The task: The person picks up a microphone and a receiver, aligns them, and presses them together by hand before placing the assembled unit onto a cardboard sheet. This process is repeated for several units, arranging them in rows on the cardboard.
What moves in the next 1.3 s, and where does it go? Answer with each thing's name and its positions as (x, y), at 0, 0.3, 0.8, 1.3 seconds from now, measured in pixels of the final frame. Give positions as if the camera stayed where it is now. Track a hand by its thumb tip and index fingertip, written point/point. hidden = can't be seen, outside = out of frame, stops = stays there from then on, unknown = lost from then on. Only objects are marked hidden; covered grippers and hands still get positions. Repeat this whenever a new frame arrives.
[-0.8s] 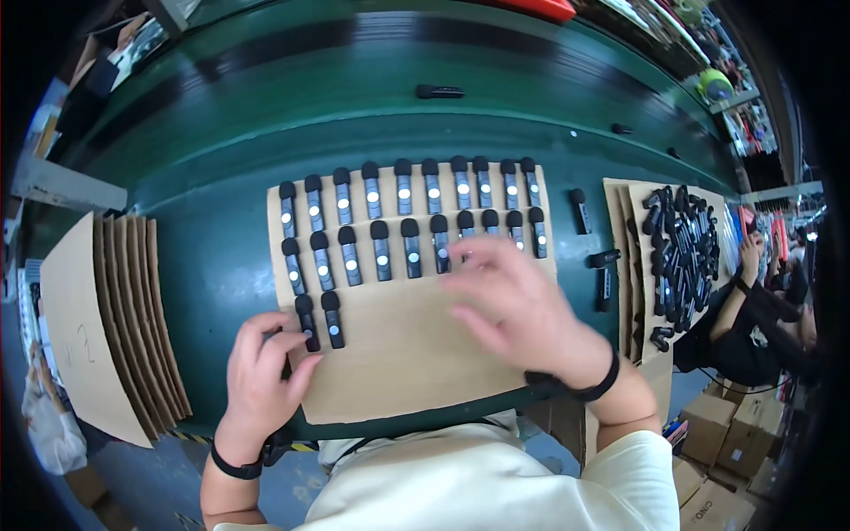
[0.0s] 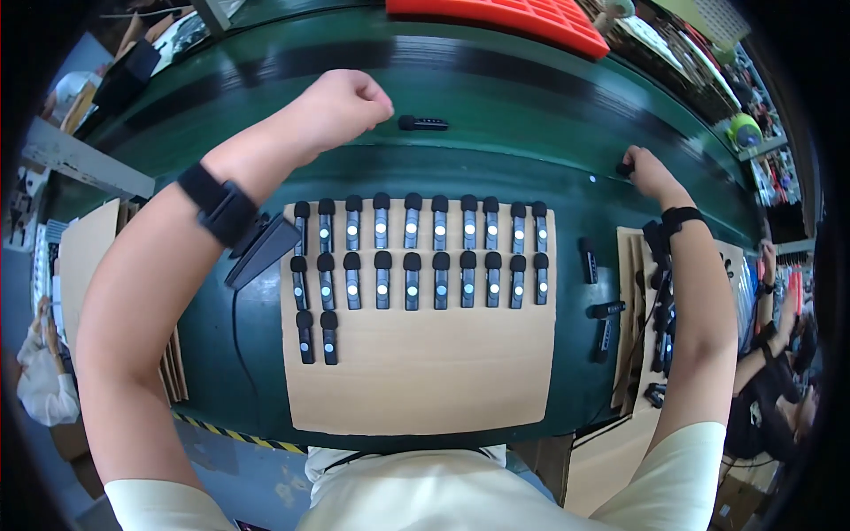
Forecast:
black clip-on microphone: (424, 123) (412, 123) (402, 115) (348, 344)
black clip-on microphone: (627, 170) (605, 145) (506, 346) (436, 368)
left hand: (387, 114)/(382, 114) (391, 121)/(386, 109) (384, 120)/(386, 106) (351, 361)/(336, 327)
right hand: (635, 170)/(627, 159) (611, 164)/(611, 149) (487, 350)/(500, 312) (439, 366)/(449, 341)

